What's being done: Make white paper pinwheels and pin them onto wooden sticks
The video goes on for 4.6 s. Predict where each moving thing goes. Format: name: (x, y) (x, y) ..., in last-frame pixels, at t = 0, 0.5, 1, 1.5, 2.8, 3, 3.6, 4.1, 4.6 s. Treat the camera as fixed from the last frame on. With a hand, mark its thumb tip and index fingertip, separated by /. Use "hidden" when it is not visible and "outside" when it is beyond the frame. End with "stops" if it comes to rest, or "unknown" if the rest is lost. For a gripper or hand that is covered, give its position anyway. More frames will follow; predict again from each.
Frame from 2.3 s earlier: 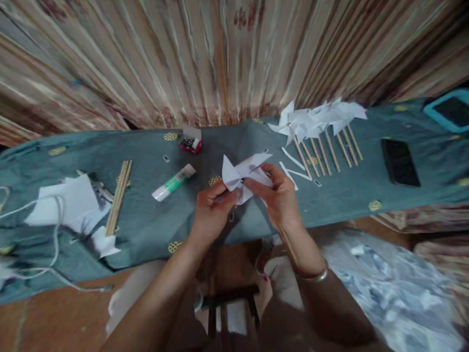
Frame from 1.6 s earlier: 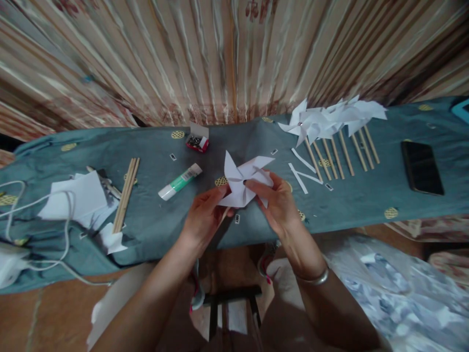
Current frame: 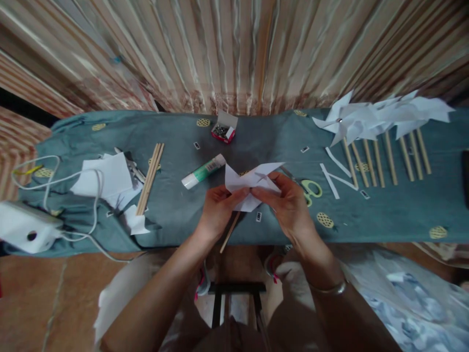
right hand: (251, 189)/(260, 180) (251, 191)/(263, 179) (270, 182)/(282, 164) (257, 191)/(255, 193) (257, 195)/(257, 197) (258, 195)/(258, 197) (282, 189)/(281, 192) (277, 177)/(270, 190) (269, 181)/(279, 210)

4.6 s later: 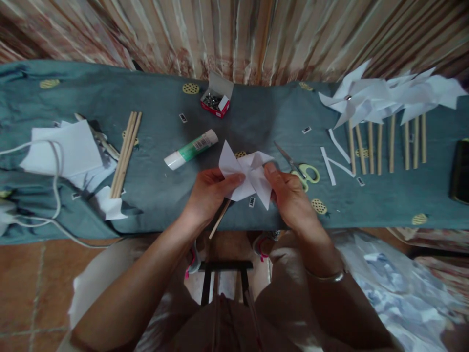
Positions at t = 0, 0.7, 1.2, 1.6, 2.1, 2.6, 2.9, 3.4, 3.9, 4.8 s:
white paper pinwheel: (247, 174) (247, 175) (246, 175) (246, 174) (246, 174) (241, 168) (227, 157) (232, 162) (231, 161) (234, 164)
small metal thumbtack: hidden hidden hidden hidden hidden hidden (264, 179) (264, 183) (265, 187) (268, 189)
left hand: (250, 177)/(246, 179) (254, 178)/(248, 185) (252, 178)/(249, 181) (252, 178)/(248, 182) (251, 179)/(249, 182) (239, 171)/(239, 175) (226, 161)/(225, 162) (232, 167)/(230, 163) (231, 164)/(229, 159) (236, 167)/(234, 164)
right hand: (266, 163)/(273, 195) (258, 172)/(251, 191) (249, 176)/(255, 193) (249, 175)/(256, 193) (250, 174)/(256, 193) (275, 165)/(262, 177) (275, 176)/(268, 176) (267, 179)/(258, 182) (269, 188)/(262, 187) (273, 189)/(265, 192)

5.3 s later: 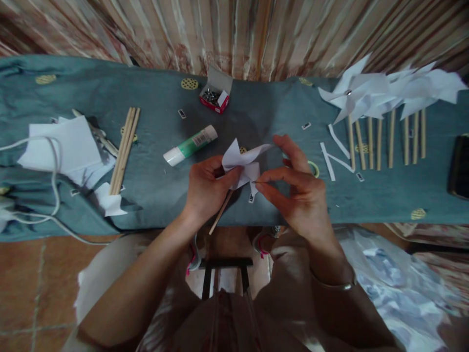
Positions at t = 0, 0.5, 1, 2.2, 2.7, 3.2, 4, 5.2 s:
white paper pinwheel: (243, 165) (248, 168) (248, 170) (249, 170) (249, 172) (251, 175) (249, 173) (248, 172)
small metal thumbtack: (255, 182) (251, 174) (250, 175) (251, 176) (252, 176) (253, 177) (250, 176) (249, 175)
left hand: (242, 170)/(243, 168) (250, 172)/(248, 169) (250, 175)/(249, 171) (254, 176)/(248, 175) (255, 179)/(250, 174) (256, 179)/(250, 172) (256, 179)/(248, 172) (253, 174)/(245, 171)
right hand: (259, 184)/(258, 185) (255, 179)/(254, 181) (255, 180)/(255, 180) (256, 182)/(255, 180) (254, 181)/(254, 181) (256, 181)/(261, 179) (251, 179)/(261, 152) (249, 175)/(260, 155)

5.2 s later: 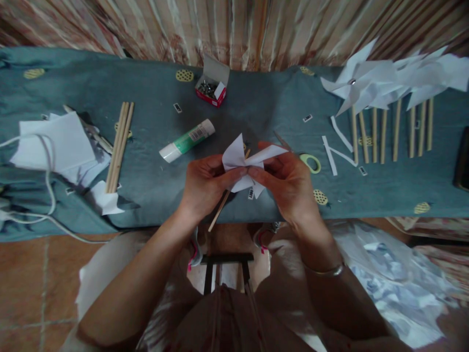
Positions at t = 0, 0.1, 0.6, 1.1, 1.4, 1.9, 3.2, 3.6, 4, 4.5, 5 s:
white paper pinwheel: (247, 167) (247, 166) (246, 166) (246, 165) (247, 165) (247, 166) (259, 191) (266, 186) (271, 185) stops
left hand: (252, 170)/(244, 167) (252, 168)/(244, 167) (249, 168)/(241, 168) (249, 167)/(244, 165) (253, 169)/(245, 166) (251, 169)/(244, 168) (241, 170)/(240, 170) (251, 188)/(251, 191) (253, 195)/(246, 193) (255, 197)/(247, 194) (259, 200)/(250, 187)
right hand: (248, 170)/(259, 149) (249, 170)/(259, 149) (247, 169)/(257, 152) (248, 169)/(260, 151) (250, 169)/(261, 151) (248, 172)/(258, 152) (267, 196)/(278, 166) (277, 186)/(290, 151) (285, 184)/(302, 150) (286, 185)/(305, 149) (283, 185)/(301, 150)

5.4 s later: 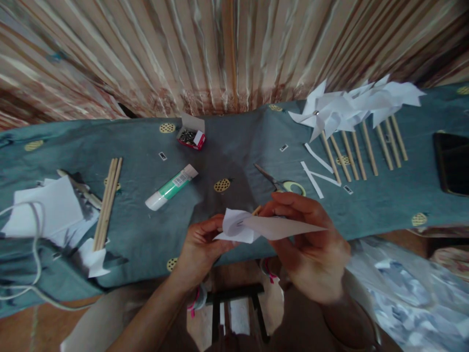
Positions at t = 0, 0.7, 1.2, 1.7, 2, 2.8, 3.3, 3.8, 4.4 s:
white paper pinwheel: (255, 227) (247, 205) (239, 210) (214, 247) (212, 251) (216, 245) (215, 249) (221, 233) (250, 181)
wooden stick: (256, 211) (256, 211) (214, 289) outside (209, 348) (215, 329) (215, 333) (210, 319) (242, 246)
small metal thumbtack: hidden (248, 205) (240, 210) (214, 245) (214, 244) (218, 238) (217, 240) (222, 231) (251, 181)
left hand: (243, 244)/(236, 231) (248, 242)/(231, 237) (241, 242)/(226, 242) (220, 292)/(211, 282) (218, 296)/(213, 281) (223, 287)/(218, 274) (222, 290)/(216, 274) (219, 321)/(220, 288) (251, 250)/(245, 234)
right hand: (266, 230)/(273, 198) (247, 206)/(251, 199) (240, 212)/(241, 198) (213, 254)/(214, 231) (216, 247)/(213, 240) (217, 245)/(220, 233) (217, 243)/(220, 238) (218, 241)/(221, 222) (248, 187)/(251, 176)

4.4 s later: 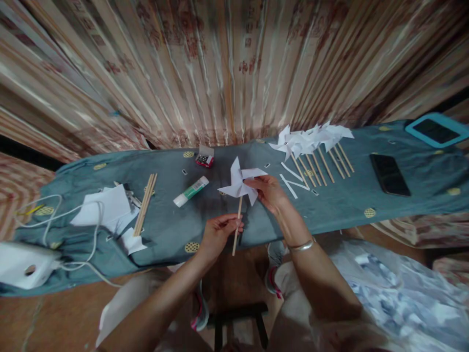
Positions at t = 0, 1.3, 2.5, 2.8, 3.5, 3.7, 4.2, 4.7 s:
white paper pinwheel: (243, 181) (254, 168) (261, 171) (258, 169) (256, 167) stops
wooden stick: (239, 218) (251, 201) (252, 204) (250, 203) stops
small metal thumbtack: (243, 181) (255, 168) (261, 171) (258, 169) (256, 167) stops
left hand: (244, 220)/(241, 217) (258, 203)/(253, 202) (258, 206)/(254, 206) (256, 205)/(252, 203) stops
right hand: (241, 183)/(243, 179) (257, 176)/(258, 174) (274, 168)/(276, 173) (272, 169)/(273, 174) (267, 172)/(268, 173) (265, 173)/(266, 172) (261, 176)/(262, 174) (257, 178)/(259, 178)

